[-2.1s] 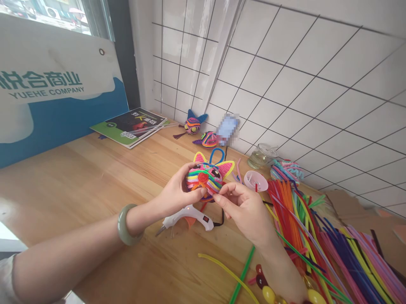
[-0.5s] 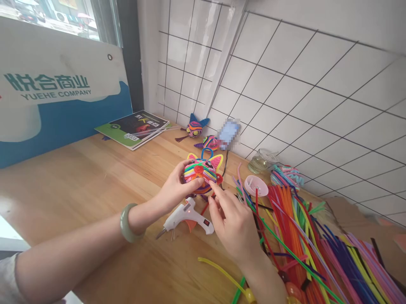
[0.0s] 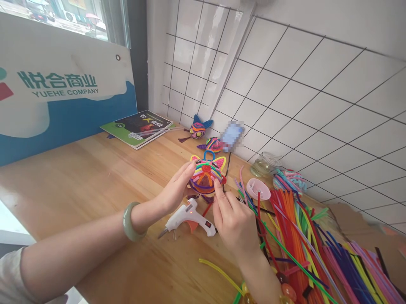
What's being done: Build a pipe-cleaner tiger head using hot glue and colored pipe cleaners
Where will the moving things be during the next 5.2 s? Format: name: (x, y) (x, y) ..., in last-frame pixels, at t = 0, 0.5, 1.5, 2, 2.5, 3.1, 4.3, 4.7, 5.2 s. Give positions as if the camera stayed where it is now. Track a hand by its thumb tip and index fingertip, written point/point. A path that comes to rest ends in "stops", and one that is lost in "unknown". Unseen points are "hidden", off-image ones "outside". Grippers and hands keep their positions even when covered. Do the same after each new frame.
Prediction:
multicolored pipe-cleaner tiger head: (206, 177) (205, 175) (203, 168) (208, 172) (210, 174) (209, 174) (210, 174) (210, 174) (207, 169)
left hand: (195, 163)/(204, 162) (205, 174)/(204, 159) (207, 187)/(203, 158) (205, 194)/(207, 162) (205, 199)/(209, 165) (206, 197)/(208, 164) (207, 198)/(210, 163) (206, 196)/(209, 163) (205, 192)/(204, 159)
right hand: (220, 200)/(215, 181) (221, 198)/(217, 179) (220, 200)/(211, 189) (217, 191)/(209, 183) (209, 198)/(207, 184) (208, 198)/(209, 183) (208, 202)/(207, 187) (206, 203)/(205, 186) (248, 199)/(245, 201)

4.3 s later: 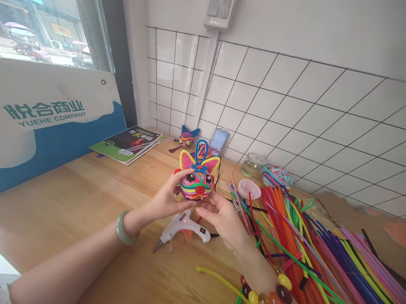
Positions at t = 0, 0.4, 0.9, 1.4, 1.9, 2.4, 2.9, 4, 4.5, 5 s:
multicolored pipe-cleaner tiger head: (196, 181) (196, 181) (193, 176) (191, 175) (191, 176) (190, 174) (190, 173) (194, 177) stops
short light purple pipe cleaner: hidden hidden hidden hidden (236, 191) (238, 178) (209, 188) (207, 190) (202, 188) (201, 188)
left hand: (196, 204)/(195, 170) (196, 202)/(195, 171) (194, 198)/(190, 167) (194, 196)/(188, 165) (195, 196)/(189, 166) (194, 195)/(186, 164) (180, 174)/(184, 162) (196, 197)/(191, 167) stops
right hand: (196, 207)/(195, 193) (195, 208)/(194, 193) (240, 200)/(238, 202) (247, 201)/(242, 199) (245, 200)/(244, 204) (240, 189)/(238, 189) (222, 199)/(218, 200) (215, 200)/(209, 190) (211, 205)/(202, 187) (208, 207)/(202, 185)

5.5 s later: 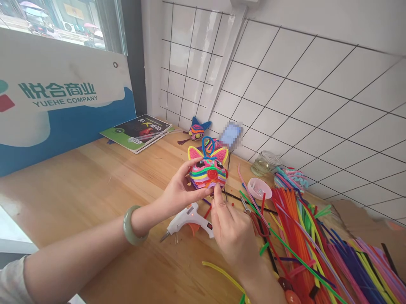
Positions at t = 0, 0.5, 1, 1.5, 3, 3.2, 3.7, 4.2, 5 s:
left hand: (211, 192)/(204, 161) (210, 190)/(202, 160) (210, 191)/(204, 161) (211, 194)/(205, 162) (208, 188)/(202, 161) (209, 189)/(204, 162) (209, 190)/(205, 163) (209, 191)/(205, 163) (210, 190)/(195, 149)
right hand: (217, 206)/(218, 181) (214, 207)/(216, 184) (218, 206)/(213, 185) stops

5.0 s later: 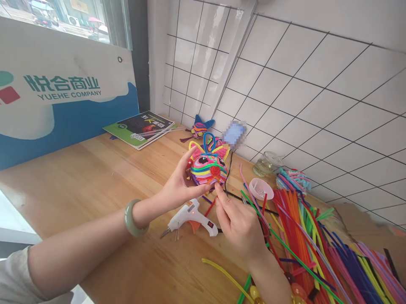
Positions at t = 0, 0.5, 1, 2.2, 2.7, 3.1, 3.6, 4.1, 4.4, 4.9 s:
left hand: (212, 188)/(198, 147) (206, 180)/(199, 148) (212, 185)/(199, 146) (209, 186)/(186, 139) (208, 185)/(187, 138) (208, 185)/(187, 138) (208, 183)/(189, 140) (207, 185)/(189, 141) (208, 185)/(191, 142) (209, 182)/(191, 145)

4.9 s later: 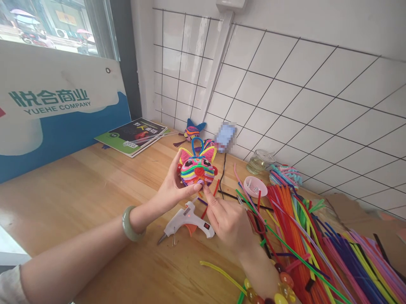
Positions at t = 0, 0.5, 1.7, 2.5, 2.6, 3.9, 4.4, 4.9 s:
short light purple pipe cleaner: (202, 182) (200, 181) (204, 186) (209, 188) (208, 188) (242, 192) (253, 212) (253, 212)
right hand: (211, 203)/(204, 187) (208, 205)/(202, 185) (207, 203)/(200, 185) (212, 202)/(203, 186) (213, 202)/(203, 186) (243, 195)/(236, 190) (318, 214)/(312, 213) unknown

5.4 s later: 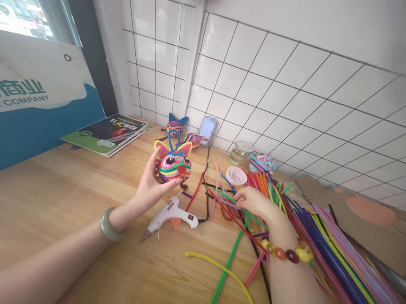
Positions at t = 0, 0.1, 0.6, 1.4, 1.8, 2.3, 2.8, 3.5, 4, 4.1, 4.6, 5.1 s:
multicolored pipe-cleaner tiger head: (174, 165) (173, 165) (172, 165) (176, 165) (176, 167) (180, 170) (181, 172) (183, 173) (185, 177) (186, 177) (187, 178) (188, 181)
long green pipe cleaner: (265, 226) (272, 224) (268, 186) (154, 202) (152, 207) (179, 204) (181, 203) (182, 207) (183, 201) (183, 201) (185, 201) (188, 195)
left hand: (181, 180)/(161, 147) (181, 179)/(161, 146) (176, 170)/(161, 147) (166, 162)/(171, 152) (168, 164)/(171, 153) (171, 167)/(176, 156) (174, 169)/(178, 158) (184, 186)/(180, 159) (187, 194)/(186, 162) (187, 195)/(186, 163) (187, 193)/(187, 164) (189, 198)/(189, 168)
right hand: (240, 204)/(234, 202) (249, 199)/(242, 195) (262, 186)/(256, 188) (196, 206)/(184, 190) (187, 207)/(179, 193) (211, 199)/(202, 201) (210, 198)/(200, 192) (208, 201)/(195, 197) (207, 199)/(194, 195) (208, 199)/(194, 196) (206, 196)/(201, 199) (202, 192)/(199, 194)

